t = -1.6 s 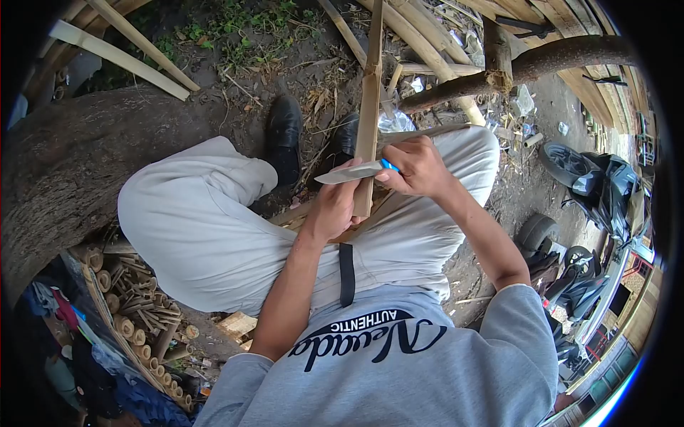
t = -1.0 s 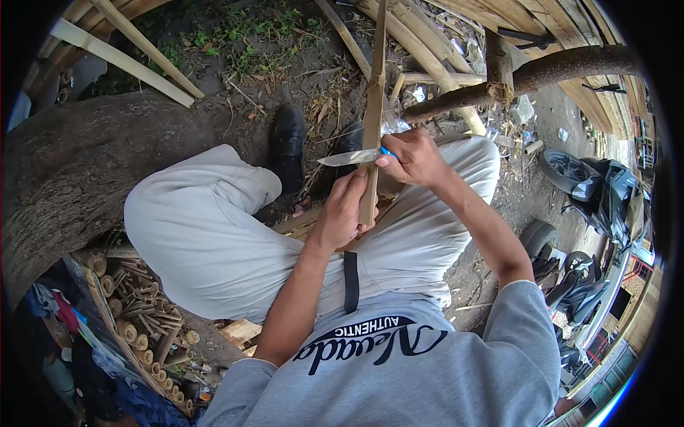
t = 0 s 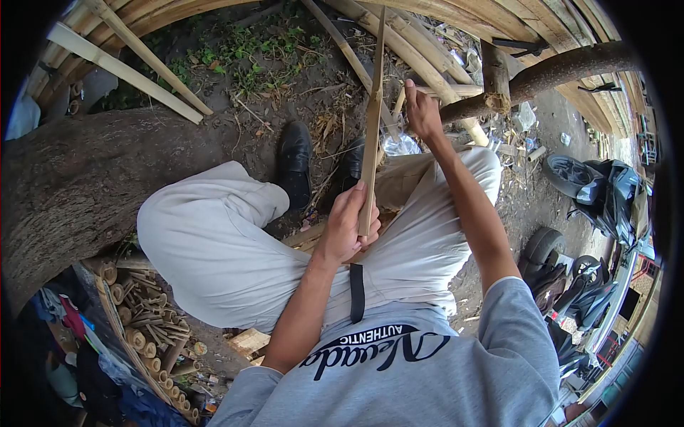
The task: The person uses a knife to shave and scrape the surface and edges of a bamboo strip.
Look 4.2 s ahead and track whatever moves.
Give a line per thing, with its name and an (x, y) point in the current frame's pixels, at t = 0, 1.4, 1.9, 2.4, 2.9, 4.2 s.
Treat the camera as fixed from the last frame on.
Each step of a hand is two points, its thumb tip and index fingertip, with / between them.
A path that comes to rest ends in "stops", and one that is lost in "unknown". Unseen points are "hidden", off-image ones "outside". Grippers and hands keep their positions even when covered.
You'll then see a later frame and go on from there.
bamboo strip: (373, 120) (380, 128) (378, 134) (375, 132) (377, 137) (379, 131)
left hand: (358, 179)/(371, 205) (366, 188)/(374, 190) (367, 210)/(366, 186) (367, 187)/(377, 203) (360, 181)/(373, 208) (368, 191)/(376, 201)
right hand: (409, 83)/(411, 100) (393, 228)/(408, 222) (386, 235)/(401, 210) (386, 229)/(404, 208) (384, 239)/(414, 226) (379, 229)/(398, 219)

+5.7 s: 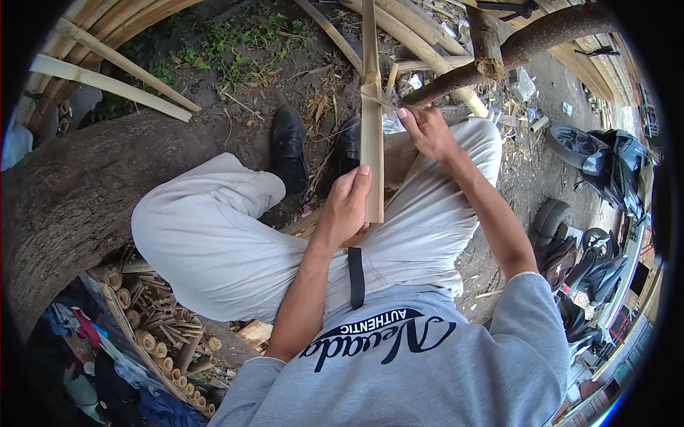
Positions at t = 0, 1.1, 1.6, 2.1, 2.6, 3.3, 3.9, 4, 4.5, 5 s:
knife with blue handle: (390, 107) (400, 132) (369, 200) (425, 106) (376, 185) (359, 177) (372, 170) (361, 191) (393, 143) (373, 205)
left hand: (365, 165)/(376, 189) (357, 166)/(370, 190) (359, 174)/(361, 161) (347, 163)/(361, 185) (360, 179)/(364, 189) (356, 187)/(361, 165) (349, 167)/(358, 186) (353, 166)/(361, 188) (353, 169)/(367, 193) (355, 177)/(360, 165)
right hand: (399, 108)/(409, 121) (404, 139)/(420, 144) (378, 206)/(405, 199) (428, 114)/(435, 130) (381, 188)/(401, 183) (365, 181)/(389, 177) (376, 173)/(398, 174) (367, 195)/(392, 192) (397, 147)/(410, 154) (379, 205)/(406, 207)

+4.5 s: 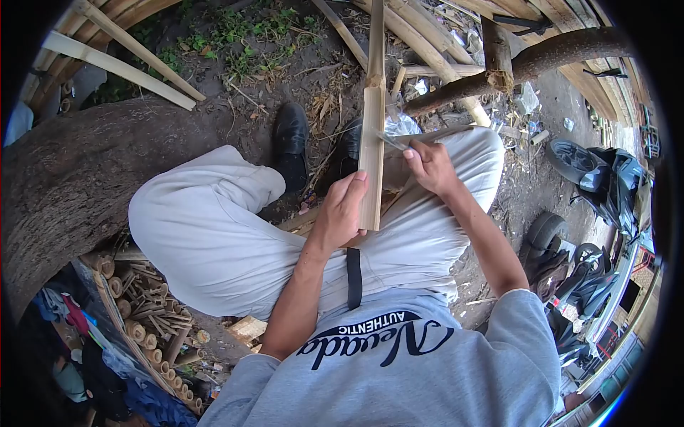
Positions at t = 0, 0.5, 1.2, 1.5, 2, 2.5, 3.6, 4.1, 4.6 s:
bamboo strip: (373, 115) (372, 106) (368, 109) (369, 106) (372, 108) (374, 106) (375, 103) (377, 101) (376, 97)
knife with blue handle: (400, 146) (379, 207) (377, 175) (365, 209) (379, 170) (373, 190) (374, 173) (377, 184) (378, 163)
left hand: (362, 170)/(372, 195) (361, 178)/(366, 166) (353, 161)/(365, 187) (354, 159)/(364, 189) (359, 162)/(369, 188) (357, 157)/(371, 182) (356, 151)/(368, 174) stops
right hand: (403, 150)/(415, 158) (385, 207)/(411, 211) (376, 185)/(395, 186) (370, 214)/(395, 214) (383, 177)/(403, 181) (389, 182)/(398, 223) (389, 167)/(392, 192) (394, 181)/(397, 198) (396, 160)/(397, 184)

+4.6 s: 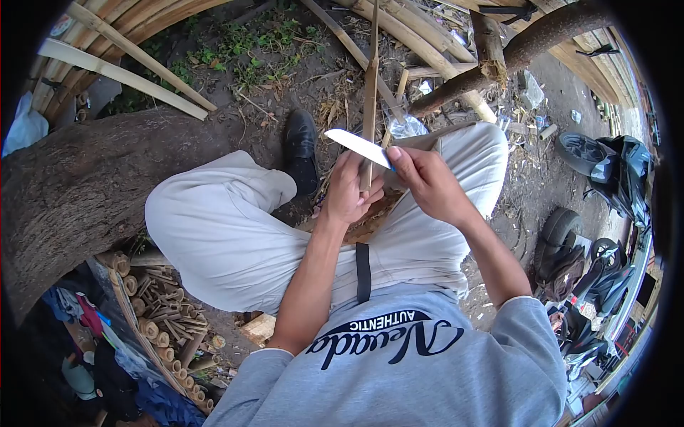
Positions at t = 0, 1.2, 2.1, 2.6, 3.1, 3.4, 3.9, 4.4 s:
knife with blue handle: (376, 155) (369, 225) (385, 165) (369, 158) (361, 157) (350, 199) (380, 164) (380, 155)
left hand: (360, 146)/(369, 162) (365, 142)/(375, 158) (367, 148)/(380, 163) (358, 157)/(363, 172) (351, 155)/(357, 176) (348, 145)/(356, 172) (358, 162)/(378, 169) (369, 172)/(376, 165)
right hand: (392, 150)/(397, 175) (381, 219)/(395, 226) (400, 161)/(403, 181) (383, 157)/(392, 176) (376, 157)/(385, 172) (366, 203)/(370, 211) (393, 180)/(389, 153) (404, 182)/(387, 158)

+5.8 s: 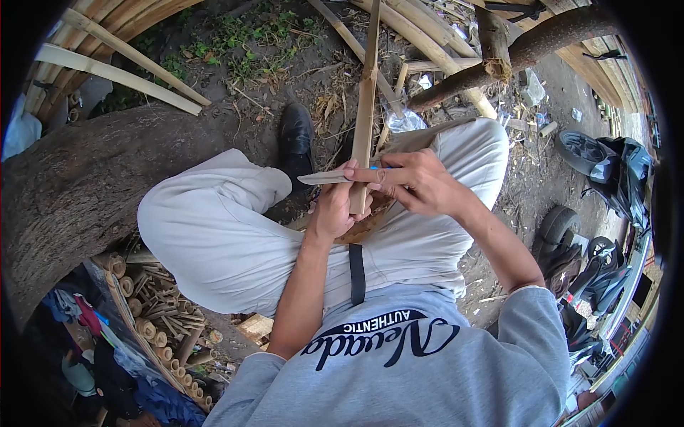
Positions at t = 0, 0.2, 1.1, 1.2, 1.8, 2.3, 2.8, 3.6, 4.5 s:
knife with blue handle: (347, 176) (381, 117) (368, 147) (376, 120) (393, 104) (350, 169) (364, 176) (395, 113) (367, 175)
left hand: (347, 160)/(363, 178) (352, 159)/(365, 182) (363, 166)/(372, 184) (364, 164)/(374, 183) (361, 164)/(370, 181) (344, 162)/(357, 180) (349, 168)/(363, 179) (360, 164)/(368, 186) (363, 178)/(368, 173)
right hand: (380, 187)/(352, 171) (403, 138)/(385, 123) (397, 164)/(376, 146) (401, 138)/(382, 120) (411, 119)/(396, 101) (382, 182)/(356, 165) (394, 189)/(373, 172) (415, 130)/(401, 113) (397, 191)/(375, 172)

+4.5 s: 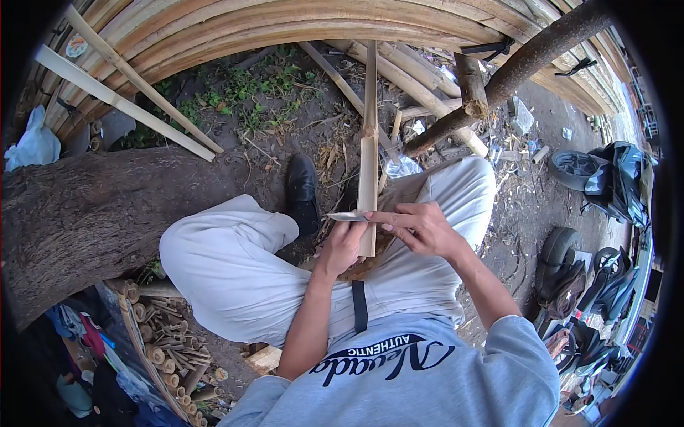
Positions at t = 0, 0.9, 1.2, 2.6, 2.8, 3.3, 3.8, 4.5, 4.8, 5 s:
bamboo strip: (369, 153) (368, 157) (353, 148) (353, 142) (360, 145) (368, 148) (372, 152) (361, 147) stops
knife with blue handle: (364, 217) (374, 150) (347, 187) (354, 133) (349, 181) (392, 120) (364, 200) (349, 221) stops
left hand: (361, 220)/(366, 216) (358, 213)/(366, 230) (340, 212)/(349, 228) (336, 206)/(343, 219) (343, 209)/(351, 222) (356, 206)/(368, 226) (368, 211)/(381, 221) (369, 228)/(372, 240) (362, 222)/(370, 237) (364, 221)/(373, 233)
right hand: (390, 229)/(370, 214) (388, 169)/(376, 154) (369, 196)/(355, 181) (371, 151)/(361, 136) (372, 196)/(354, 179) (403, 135)/(397, 120) (382, 220)/(371, 199) (375, 233)/(354, 216) (372, 230)/(351, 217) (375, 228)/(353, 214)

